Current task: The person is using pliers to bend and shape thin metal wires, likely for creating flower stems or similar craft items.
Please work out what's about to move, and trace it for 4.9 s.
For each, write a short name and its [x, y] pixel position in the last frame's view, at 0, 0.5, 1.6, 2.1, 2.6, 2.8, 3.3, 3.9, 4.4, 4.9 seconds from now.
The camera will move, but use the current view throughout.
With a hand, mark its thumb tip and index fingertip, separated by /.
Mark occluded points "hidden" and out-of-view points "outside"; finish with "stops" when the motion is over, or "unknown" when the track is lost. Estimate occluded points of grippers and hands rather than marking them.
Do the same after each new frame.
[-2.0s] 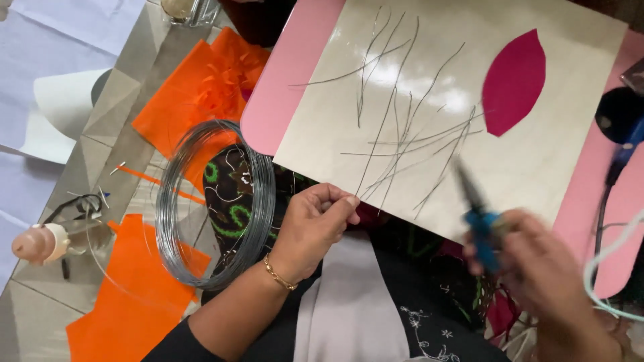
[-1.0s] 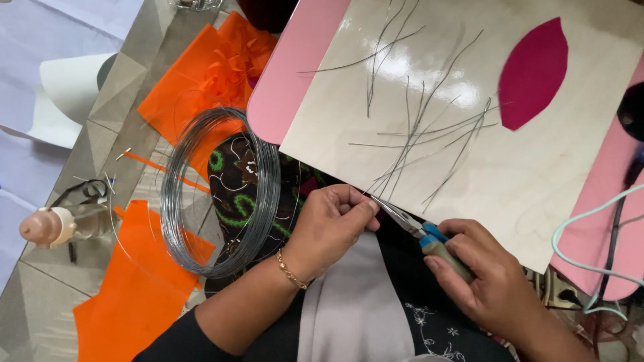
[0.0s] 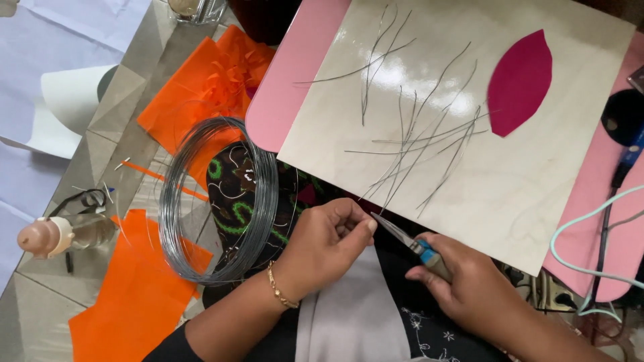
blue-handled needle-nose pliers: [422, 250] [417, 258] [419, 180] [417, 171] [421, 166] [425, 159] [419, 223] [396, 257] [390, 259] [506, 200]
thin wire piece: [428, 141] [412, 152] [436, 79] [430, 81] [435, 82] [422, 103] [292, 181] [358, 173] [351, 180] hidden
left hand: [373, 224]/[368, 234] [367, 231]/[362, 240] [360, 169]/[363, 185] [360, 167]/[356, 186] [367, 164]/[360, 184] [367, 157]/[368, 172] [297, 127]/[295, 142] [352, 97]/[355, 106] [366, 102]/[372, 107] [336, 103]/[344, 108]
right hand: [420, 274]/[419, 239] [406, 281]/[402, 246] [410, 195]/[414, 182] [433, 174]/[432, 155] [426, 168]/[428, 157] [422, 161]/[434, 144] [409, 244]/[423, 247] [415, 269]/[401, 250] [411, 271]/[396, 248] [479, 221]/[516, 184]

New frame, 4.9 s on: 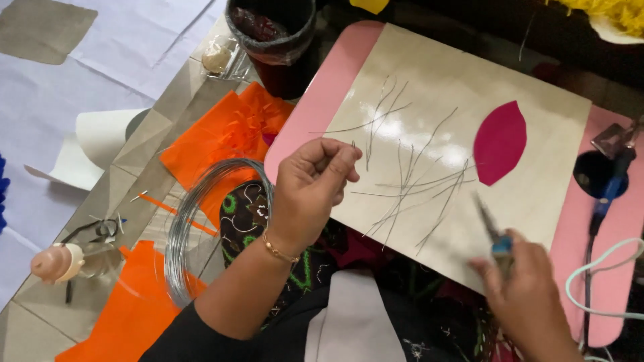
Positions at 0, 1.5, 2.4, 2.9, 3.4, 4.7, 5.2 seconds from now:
blue-handled needle-nose pliers: [499, 244] [504, 235] [504, 235] [504, 235] [504, 235] [418, 281] [417, 269]
coil of silver wire: [222, 235] [233, 247] [231, 245] [234, 240] stops
thin wire piece: hidden [445, 203] [444, 201] [436, 197] [423, 195] [427, 165] [414, 178]
left hand: [353, 154]/[358, 158] [385, 255]/[394, 246] [372, 253]/[385, 249] [375, 238]/[377, 241] [366, 235]/[362, 242] [375, 234]/[374, 243] [368, 229]/[365, 240]
right hand: [475, 264]/[508, 231] [529, 153]/[507, 173] [544, 124]/[529, 140] [543, 132]/[530, 146] [496, 140]/[485, 155] [421, 294]/[404, 264] [429, 280]/[416, 263]

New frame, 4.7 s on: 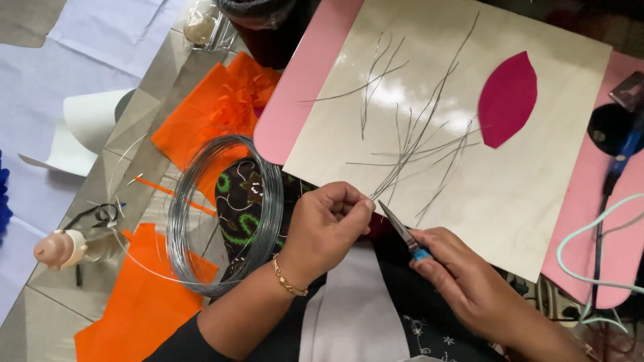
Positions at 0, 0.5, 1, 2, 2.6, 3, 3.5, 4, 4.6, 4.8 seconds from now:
blue-handled needle-nose pliers: [416, 249] [416, 238] [421, 242] [411, 240] [415, 245] [419, 242] [417, 249] [414, 222] [410, 215] [408, 200]
thin wire piece: [425, 126] [411, 141] [411, 143] [411, 143] [412, 144] [415, 143] [414, 147] [408, 146] hidden hidden
left hand: [371, 204]/[370, 213] [364, 199]/[361, 210] [365, 202]/[365, 213] [370, 204]/[369, 217] [370, 209]/[369, 224] [371, 210]/[369, 225] [371, 214]/[361, 229] [368, 195]/[359, 210] [362, 188]/[349, 204] [357, 177]/[358, 188]
right hand: [421, 263]/[403, 233] [429, 248]/[416, 231] [423, 257]/[403, 257] [410, 260]/[418, 245] [416, 264]/[418, 256] [410, 259]/[406, 235] [404, 271]/[403, 239] [428, 229]/[429, 204] [409, 224]/[417, 201] [413, 202]/[418, 176]

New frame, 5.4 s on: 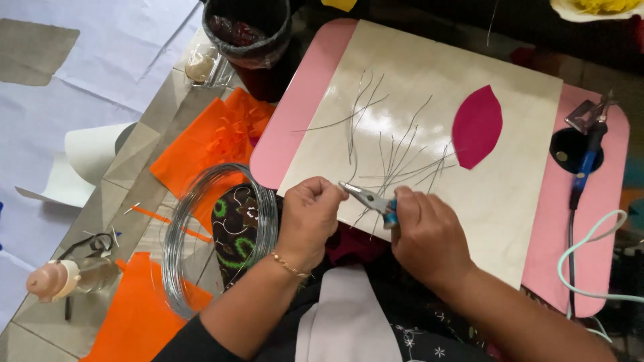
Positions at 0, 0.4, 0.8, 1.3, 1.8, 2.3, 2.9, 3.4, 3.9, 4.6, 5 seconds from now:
blue-handled needle-nose pliers: [388, 208] [384, 213] [375, 234] [382, 206] [381, 220] [373, 253] [404, 252] [400, 267] [445, 265] [425, 178] [413, 182]
left hand: [343, 192]/[340, 202] [340, 193]/[327, 207] [342, 192]/[330, 206] [336, 186]/[336, 197] [332, 201]/[323, 220] [339, 211]/[320, 224] [328, 205]/[324, 215] [372, 185]/[378, 203] [372, 180]/[367, 195] [382, 217]/[378, 194] [375, 237]/[384, 250]
right hand: [390, 209]/[397, 187] [380, 233]/[382, 211] [367, 251]/[364, 251] [390, 220]/[388, 184] [395, 227]/[391, 199] [368, 269]/[361, 271] [392, 272]/[394, 268] [392, 288]/[390, 279] [434, 296]/[431, 249] [395, 209]/[401, 180] [402, 213]/[394, 190]

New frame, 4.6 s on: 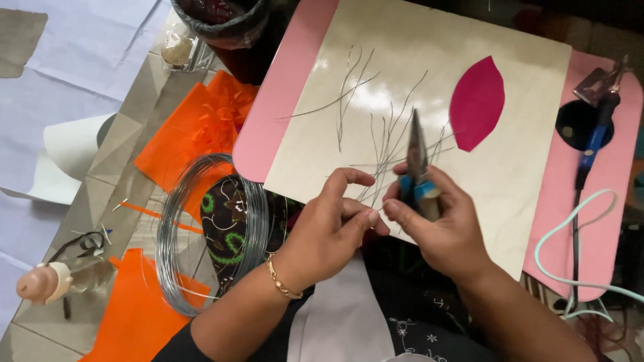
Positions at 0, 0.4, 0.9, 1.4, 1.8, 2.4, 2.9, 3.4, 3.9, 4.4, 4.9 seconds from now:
blue-handled needle-nose pliers: [419, 183] [403, 187] [498, 181] [531, 230] stops
thin wire piece: [390, 131] [390, 131] [390, 131] [390, 131] [390, 117] [429, 112] [402, 169] [401, 176] [394, 178] [431, 175] [422, 177]
left hand: [375, 215]/[371, 189] [369, 236]/[379, 248] [330, 194]/[342, 184] [329, 164]/[338, 152] [318, 161]/[325, 150] [347, 137]/[354, 126] [389, 176]/[396, 164] [394, 183]/[402, 170] [390, 187]/[397, 167] [375, 225]/[383, 208] [366, 226]/[370, 217]
right hand: [389, 205]/[395, 173] [397, 209]/[388, 184] [484, 188]/[515, 186] [431, 90]/[439, 84] [427, 71]/[435, 58] [504, 29]/[498, 27] [422, 136]/[421, 122] [426, 138]/[411, 130] [424, 135]/[405, 135] [496, 85]/[477, 93] [504, 80]/[485, 91]

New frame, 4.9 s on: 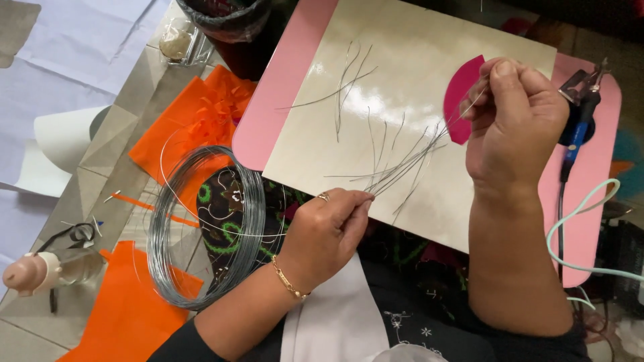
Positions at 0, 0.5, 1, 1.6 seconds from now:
thin wire piece: [423, 151] [407, 147] [418, 147] [398, 106]
left hand: [366, 207]/[370, 198] [346, 202]/[345, 212] [363, 182]/[364, 185] [356, 164]/[358, 173]
right hand: [498, 67]/[481, 77] [473, 78]/[458, 87] [486, 69]/[476, 70] [478, 97]/[498, 81]

